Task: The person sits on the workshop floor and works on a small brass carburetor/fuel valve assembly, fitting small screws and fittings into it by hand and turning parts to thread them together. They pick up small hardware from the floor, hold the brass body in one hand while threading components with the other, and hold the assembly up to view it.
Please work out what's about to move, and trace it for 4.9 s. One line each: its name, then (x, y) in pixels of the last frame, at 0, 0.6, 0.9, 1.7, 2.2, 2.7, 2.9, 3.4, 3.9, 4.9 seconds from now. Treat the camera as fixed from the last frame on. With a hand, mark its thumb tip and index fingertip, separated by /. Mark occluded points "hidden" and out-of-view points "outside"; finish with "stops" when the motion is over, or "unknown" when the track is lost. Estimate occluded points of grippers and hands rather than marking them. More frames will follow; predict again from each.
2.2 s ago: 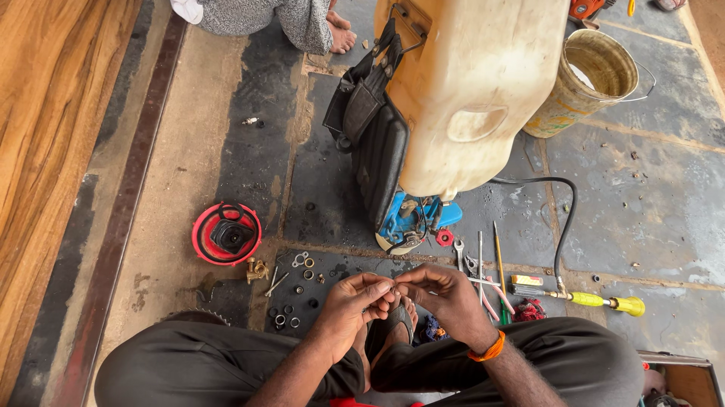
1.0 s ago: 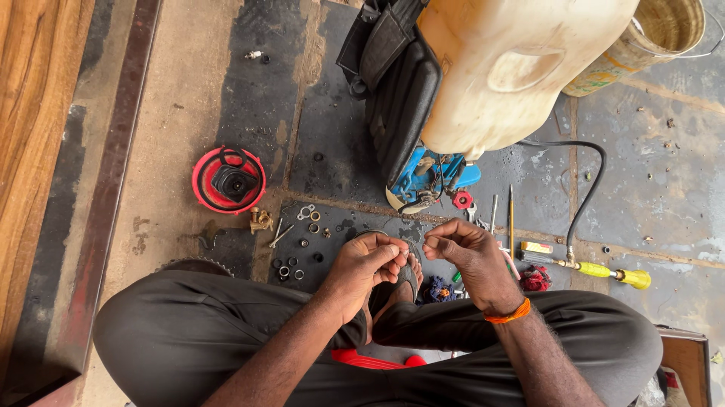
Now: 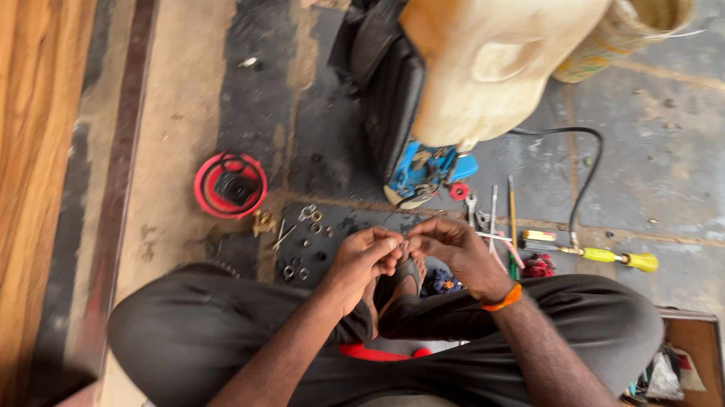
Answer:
small silver valve insert: (404, 243) (402, 241) (402, 242) (385, 249) (389, 254) hidden hidden hidden hidden (386, 222)
left hand: (393, 240)/(398, 242) (392, 238)/(401, 238) (391, 238)/(400, 237) (379, 249)/(398, 222) (382, 248)/(401, 226) (384, 251)/(407, 227) (394, 243)/(406, 223) (387, 237)/(396, 220) (392, 238)/(401, 218) (375, 224)/(394, 208)
right hand: (419, 245)/(411, 238) (417, 247)/(411, 235) (417, 250)/(407, 237) (414, 251)/(407, 228) (403, 260)/(393, 245) (395, 265)/(389, 240) (391, 267)/(389, 238) (398, 265)/(393, 238) (398, 262)/(397, 229) (378, 273)/(373, 253)

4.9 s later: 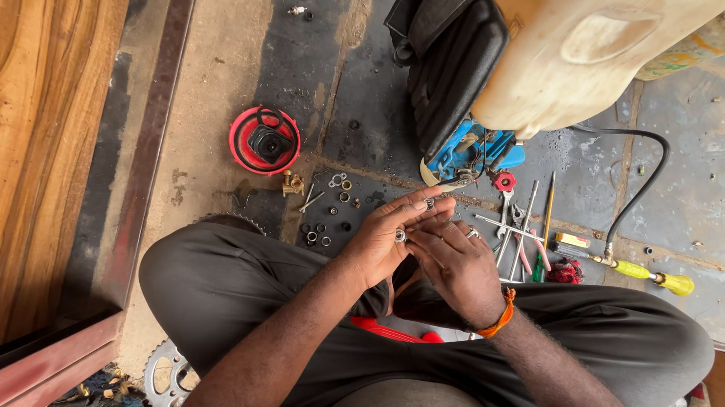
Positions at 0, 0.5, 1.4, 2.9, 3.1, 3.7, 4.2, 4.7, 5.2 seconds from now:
small dark metal sleeve ring: (400, 235) (430, 240) (448, 222) (409, 242) (437, 227) hidden hidden hidden hidden
small silver valve insert: (429, 203) (423, 201) (432, 220) (423, 214) (424, 212) (432, 227) hidden hidden hidden
left hand: (418, 204)/(439, 190) (416, 203)/(431, 188) (438, 220)/(451, 207) (424, 212)/(441, 201) (423, 213)/(440, 202) (431, 225)/(446, 219) (420, 220)/(437, 218) (429, 216)/(443, 224) (430, 216)/(443, 232)
right hand: (414, 255)/(412, 234) (441, 239)/(428, 232) (448, 237)/(449, 219) (415, 257)/(418, 242) (441, 241)/(434, 218) (442, 237)/(446, 222) (438, 247)/(430, 225) (440, 241)/(440, 228) (446, 238)/(448, 228)

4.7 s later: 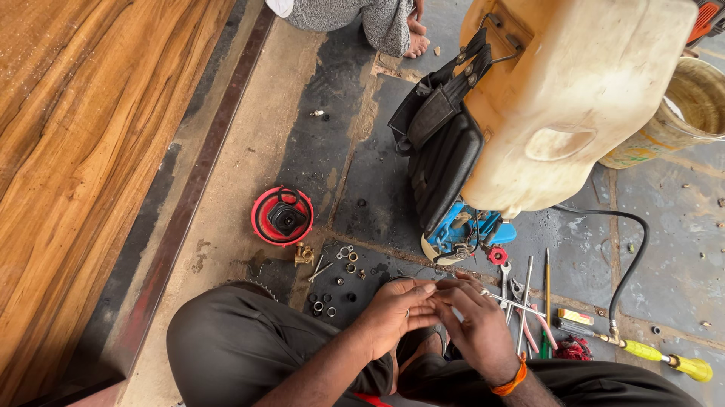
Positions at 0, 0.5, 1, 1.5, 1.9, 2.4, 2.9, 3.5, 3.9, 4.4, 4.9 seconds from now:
left hand: (428, 285)/(441, 293) (428, 284)/(441, 300) (428, 282)/(443, 296) (421, 278)/(436, 287) (421, 278)/(435, 287) (433, 289)/(443, 300) (433, 294)/(449, 302) (318, 200)/(330, 201) (341, 194)/(349, 196) (351, 199)/(356, 200) (366, 224)/(369, 223)
right hand: (438, 308)/(438, 296) (443, 305)/(444, 294) (438, 310)/(447, 281) (407, 329)/(407, 309) (422, 323)/(415, 309) (446, 305)/(453, 277) (444, 314)/(444, 280) (341, 377)/(331, 336) (348, 304)/(352, 284) (354, 295)/(357, 283) (469, 323)/(449, 303)

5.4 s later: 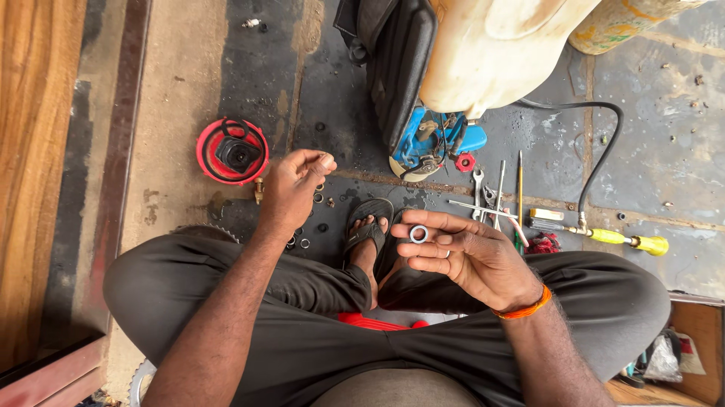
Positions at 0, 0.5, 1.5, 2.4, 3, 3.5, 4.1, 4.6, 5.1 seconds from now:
small dark metal sleeve ring: (419, 234) (425, 228) (402, 217) (399, 218) (399, 224) (402, 229) (407, 233) (417, 229) (421, 226)
left hand: (329, 158)/(330, 160) (341, 166)/(346, 170) (394, 214)/(408, 227) (398, 229)/(395, 209) (400, 231)/(397, 217) (403, 239)/(397, 232) (415, 245)/(398, 229) (425, 235)/(410, 227) (409, 217)/(416, 222)
right hand: (445, 241)/(409, 216) (434, 230)/(414, 216) (411, 225)/(401, 209) (412, 235)/(406, 222) (408, 238)/(414, 229) (414, 244)/(412, 225) (422, 246)/(426, 230) (426, 242)/(431, 225) (428, 235)/(426, 221)

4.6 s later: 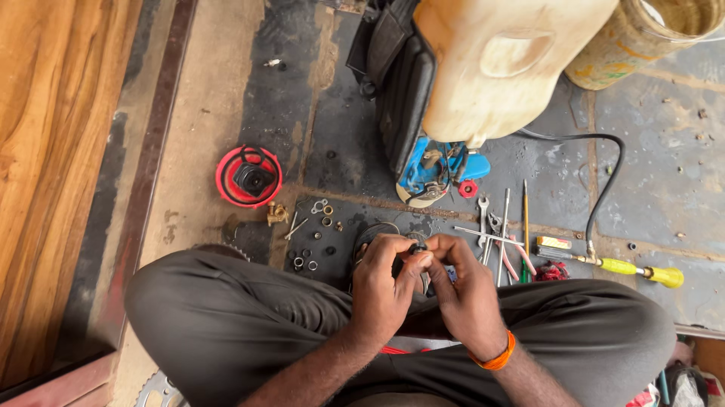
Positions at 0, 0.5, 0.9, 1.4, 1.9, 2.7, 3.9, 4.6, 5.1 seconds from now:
small dark metal sleeve ring: (418, 249) (423, 246) (423, 242) (407, 244) (404, 236) (403, 244) (405, 240) (410, 244) (405, 238)
left hand: (425, 254)/(411, 246) (411, 238)/(418, 244) (405, 235)/(420, 240) (401, 243)/(403, 238) (396, 233)/(407, 241) (396, 242)/(408, 249) (394, 241)/(411, 236) (399, 240)/(406, 248) (394, 235)/(398, 241)
right hand: (427, 261)/(432, 245) (430, 255)/(428, 242) (420, 259)/(420, 230) (407, 261)/(413, 236) (402, 251)/(410, 225) (395, 260)/(400, 231) (408, 254)/(411, 228) (399, 259)/(397, 230) (402, 254)/(402, 227)

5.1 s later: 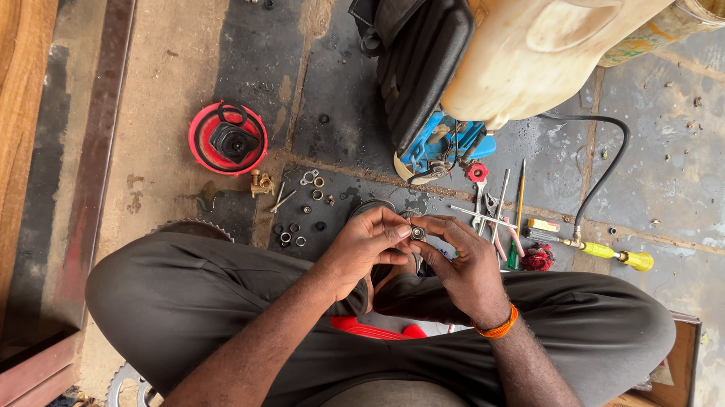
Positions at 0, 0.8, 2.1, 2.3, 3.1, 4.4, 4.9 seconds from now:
brass valve body: (263, 183) (263, 183) (263, 183) (263, 183) hidden (244, 92) (249, 93)
small dark metal sleeve ring: (418, 233) (330, 212) hidden hidden hidden hidden hidden
left hand: (403, 226)/(405, 231) (238, 139)/(256, 137) (259, 131)/(235, 131) (208, 129)/(171, 111) (279, 177)/(250, 176) (248, 89)/(259, 106) (255, 86)/(265, 107)
right hand: (414, 250)/(416, 220) (329, 223)/(332, 212) (328, 262)/(328, 247) (372, 226)/(361, 207) (419, 238)/(423, 215) (292, 237)/(292, 233) (297, 230)/(294, 226)

